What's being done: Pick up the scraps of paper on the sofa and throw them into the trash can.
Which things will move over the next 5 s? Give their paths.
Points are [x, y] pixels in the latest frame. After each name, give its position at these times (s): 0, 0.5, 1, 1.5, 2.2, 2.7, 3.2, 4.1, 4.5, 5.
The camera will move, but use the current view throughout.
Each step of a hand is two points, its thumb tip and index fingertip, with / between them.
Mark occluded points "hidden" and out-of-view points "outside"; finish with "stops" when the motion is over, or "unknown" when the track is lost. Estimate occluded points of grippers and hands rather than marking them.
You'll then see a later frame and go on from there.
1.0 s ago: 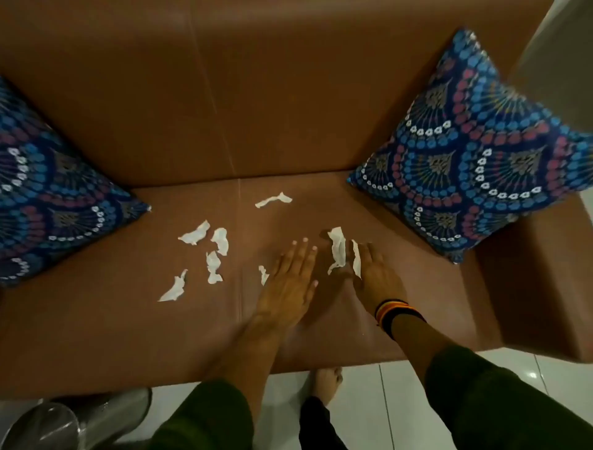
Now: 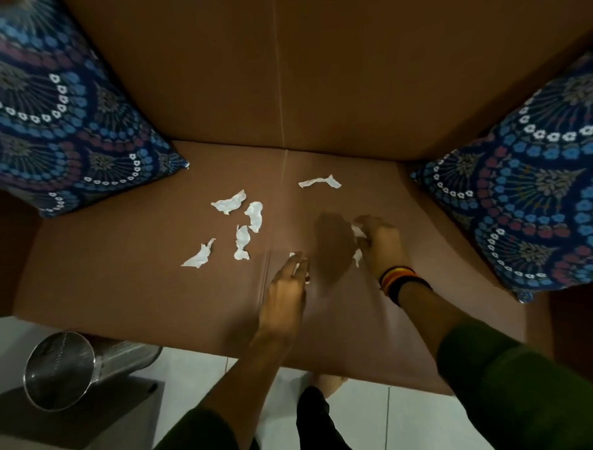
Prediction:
white paper scrap: [229, 203] [229, 203] [229, 203] [229, 203] [229, 203] [229, 203] [229, 203] [236, 213] [131, 286] [26, 391]
white paper scrap: [254, 215] [254, 215] [254, 215] [254, 215] [254, 215] [254, 215] [254, 215] [255, 237] [173, 270] [50, 366]
small white paper scrap: [294, 257] [295, 282] [254, 302] [70, 358] outside hidden hidden hidden hidden hidden
thin white paper scrap: [321, 182] [312, 187] [291, 279] [134, 321] hidden hidden hidden hidden hidden hidden
long white paper scrap: [358, 243] [324, 203] [300, 285] [162, 326] hidden hidden hidden hidden hidden hidden
left hand: [303, 287]/[305, 249] [287, 288]/[294, 281] [260, 299]/[258, 286] [90, 357]/[102, 338] [29, 389]/[28, 378] [41, 361]/[23, 336] [195, 272]/[201, 238] [224, 221]/[228, 220] [111, 298]/[116, 273] [8, 402]/[18, 391]
right hand: [366, 239]/[356, 224] [328, 198]/[317, 185] [307, 273]/[301, 273] [159, 318]/[158, 315] [60, 365]/[57, 356] [71, 339]/[44, 303] [229, 259]/[225, 234] [254, 239]/[256, 237] [163, 276]/[172, 286] [37, 373]/[48, 372]

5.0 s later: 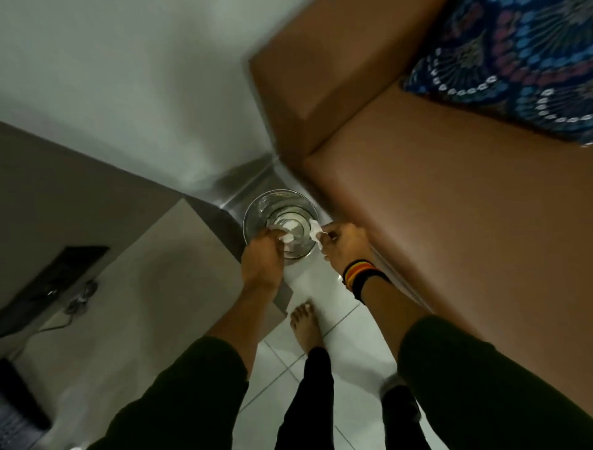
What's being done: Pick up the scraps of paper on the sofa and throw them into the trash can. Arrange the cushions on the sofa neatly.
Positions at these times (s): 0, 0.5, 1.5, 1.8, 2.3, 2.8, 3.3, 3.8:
blue patterned cushion: [519, 60] [519, 60] [564, 0] [588, 29] outside outside stops
left hand: [280, 238]/[283, 232] [282, 230]/[271, 205] outside outside outside outside outside outside
right hand: [318, 234]/[319, 237] [309, 234]/[312, 213] outside outside outside outside outside outside

